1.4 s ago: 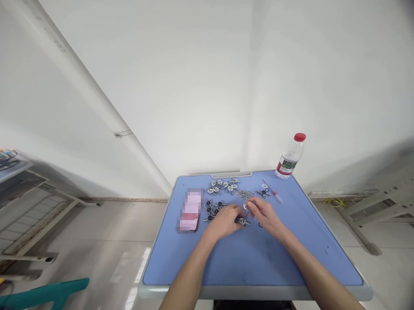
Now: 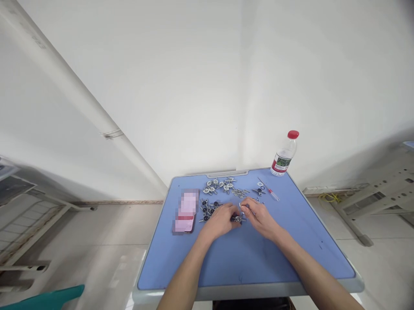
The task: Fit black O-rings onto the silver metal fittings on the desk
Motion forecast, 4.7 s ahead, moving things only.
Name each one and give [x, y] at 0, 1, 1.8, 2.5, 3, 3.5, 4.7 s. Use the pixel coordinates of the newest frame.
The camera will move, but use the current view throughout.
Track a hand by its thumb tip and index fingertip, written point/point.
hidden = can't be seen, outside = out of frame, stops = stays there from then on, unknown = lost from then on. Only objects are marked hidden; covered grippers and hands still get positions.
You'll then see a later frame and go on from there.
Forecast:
right hand: [243, 207]/[242, 214] [242, 208]/[238, 211] [246, 206]/[235, 195] [240, 209]/[236, 209] [244, 206]/[235, 201] [245, 206]/[235, 196] [242, 214]/[243, 217]

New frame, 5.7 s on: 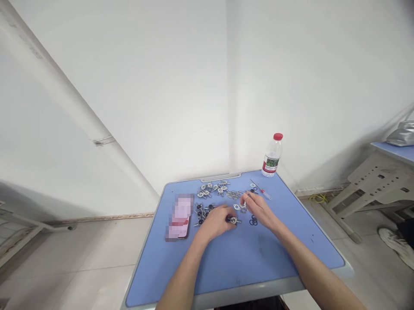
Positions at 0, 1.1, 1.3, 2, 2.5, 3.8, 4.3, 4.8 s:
thin metal hex key: [245, 205] [238, 212] [237, 213] [237, 213] [237, 214] hidden hidden [242, 215]
right hand: [245, 195]/[243, 206] [238, 202]/[238, 208] [238, 206]/[236, 210] [240, 207]/[228, 198] [239, 207]/[234, 191] [239, 215]/[238, 219] [241, 216]/[239, 221] [243, 197]/[242, 208]

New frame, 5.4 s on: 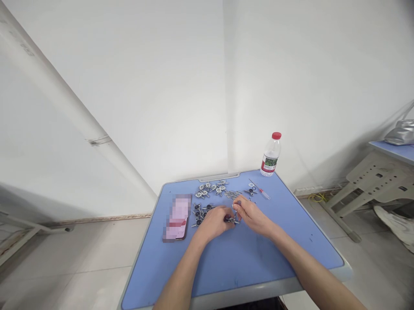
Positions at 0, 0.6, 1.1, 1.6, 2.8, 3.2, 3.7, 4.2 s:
thin metal hex key: [235, 213] [234, 213] [234, 213] [234, 213] hidden hidden hidden [245, 201]
right hand: [236, 204]/[236, 212] [236, 206]/[236, 214] [236, 206]/[229, 203] [238, 206]/[227, 196] [238, 217]/[237, 220] [244, 209]/[240, 212] [254, 200]/[253, 202] [247, 192]/[245, 200]

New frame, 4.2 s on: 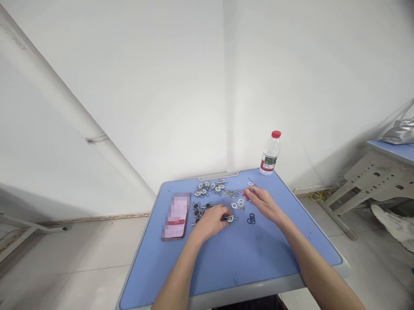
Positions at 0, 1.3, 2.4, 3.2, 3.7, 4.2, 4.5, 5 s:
thin metal hex key: [245, 200] hidden hidden hidden [236, 209] hidden hidden hidden
right hand: [246, 190]/[244, 198] [232, 209]/[232, 213] [230, 209]/[221, 206] [232, 211]/[224, 204] [238, 206]/[230, 204] [235, 219]/[234, 221] [239, 211]/[237, 214] [255, 199]/[252, 202]

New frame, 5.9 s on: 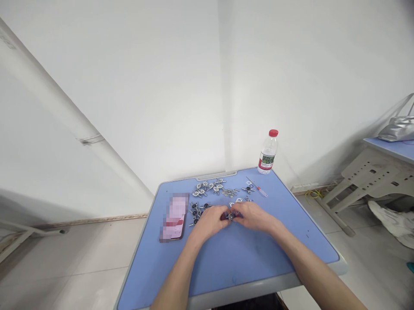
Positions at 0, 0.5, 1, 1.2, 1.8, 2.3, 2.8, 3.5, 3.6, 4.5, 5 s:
silver fitting with oval head: [231, 216] [230, 216] [232, 207] [233, 205] [238, 202] [234, 202] [229, 200] [231, 195] [232, 197] [227, 202] [225, 204]
left hand: [229, 222]/[229, 220] [227, 222]/[230, 219] [227, 222]/[228, 221] [227, 222]/[230, 217] [227, 213]/[228, 215] [223, 213]/[224, 218] [231, 203]/[227, 207] [235, 197]/[234, 195] [233, 197]/[232, 194] [229, 201]/[229, 199] [227, 200]/[225, 199]
right hand: [237, 218]/[231, 215] [236, 216]/[232, 216] [235, 212]/[234, 217] [238, 202]/[237, 207] [244, 202]/[244, 206] [234, 205]/[231, 205] [234, 201]/[226, 200] [236, 200]/[231, 198] [236, 199]/[231, 198] [232, 204]/[228, 209] [232, 206]/[227, 210]

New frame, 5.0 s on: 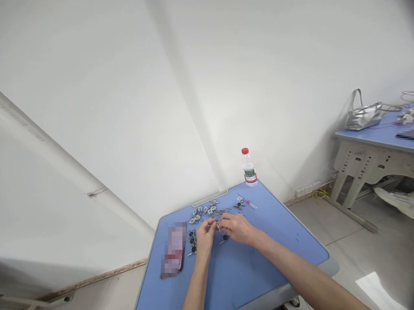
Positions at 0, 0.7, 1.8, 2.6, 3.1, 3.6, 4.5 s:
black and silver metal fitting assembly: [225, 238] [225, 238] [225, 238] [225, 238] [225, 238] [225, 238] [194, 226]
silver fitting with oval head: [217, 226] [219, 224] [216, 224] [218, 219] [208, 218] [207, 217] hidden
left hand: [218, 221]/[218, 221] [219, 223]/[220, 219] [217, 224]/[216, 219] [218, 224]/[221, 221] [208, 222]/[214, 217] [205, 221]/[211, 217] [195, 227]/[198, 222]
right hand: [223, 226]/[220, 231] [225, 226]/[221, 229] [232, 221]/[232, 226] [229, 219]/[227, 223] stops

